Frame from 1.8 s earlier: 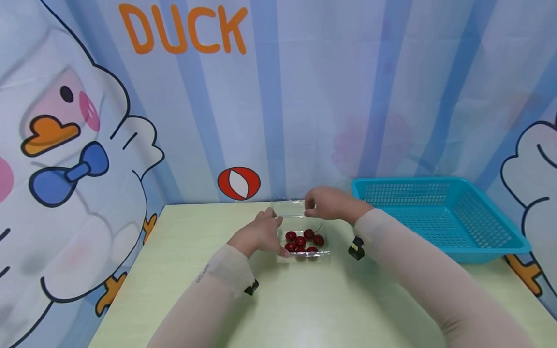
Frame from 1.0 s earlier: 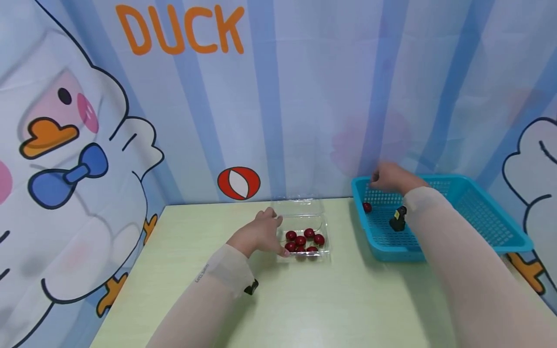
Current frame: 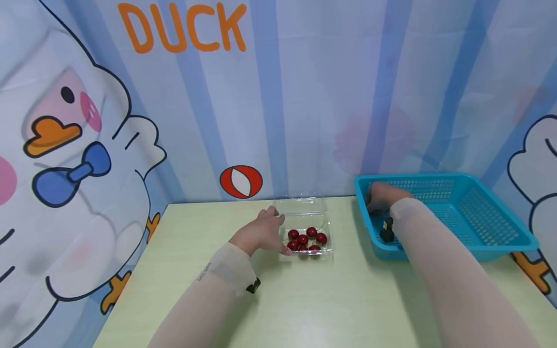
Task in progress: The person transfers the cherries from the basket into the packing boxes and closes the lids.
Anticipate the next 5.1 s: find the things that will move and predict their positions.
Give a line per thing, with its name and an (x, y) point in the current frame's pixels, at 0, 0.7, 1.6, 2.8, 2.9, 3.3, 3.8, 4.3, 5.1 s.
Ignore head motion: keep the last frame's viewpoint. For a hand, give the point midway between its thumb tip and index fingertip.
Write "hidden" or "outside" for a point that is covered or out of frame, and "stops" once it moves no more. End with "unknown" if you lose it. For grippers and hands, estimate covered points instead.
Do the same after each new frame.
red cherry: (369, 202) (362, 183) (306, 236) (304, 244) stops
left hand: (287, 229) (288, 229) (287, 230) (275, 214) (272, 214) (269, 216) (269, 214) (270, 211) (281, 178)
right hand: (360, 209) (352, 182) (306, 234) (314, 198) (317, 198) (323, 200) (321, 203) stops

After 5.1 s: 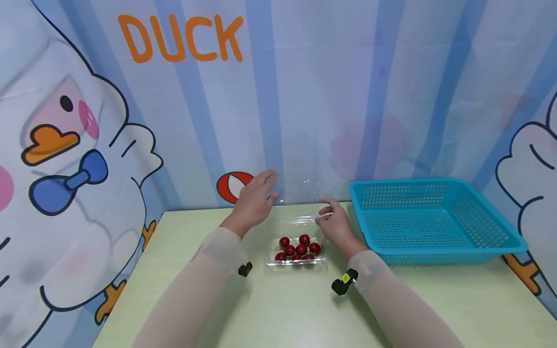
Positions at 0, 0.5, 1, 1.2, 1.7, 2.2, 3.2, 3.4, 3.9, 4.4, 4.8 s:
left hand: (278, 184) (280, 185) (282, 196) (285, 202) (286, 227) (285, 239) (263, 224) (263, 230) (267, 238) (267, 241) (265, 242)
right hand: (314, 207) (313, 209) (316, 197) (317, 195) (310, 209) (302, 221) stops

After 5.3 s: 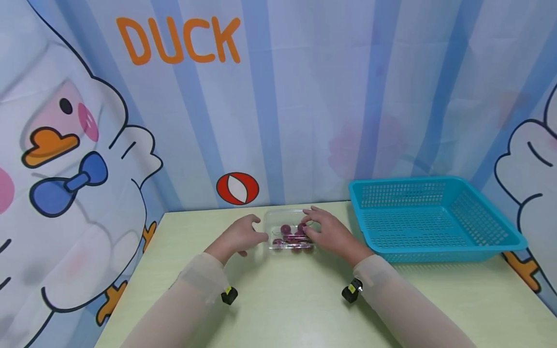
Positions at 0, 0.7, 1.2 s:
left hand: (265, 225) (285, 230) (284, 231)
right hand: (300, 223) (299, 221) (315, 213)

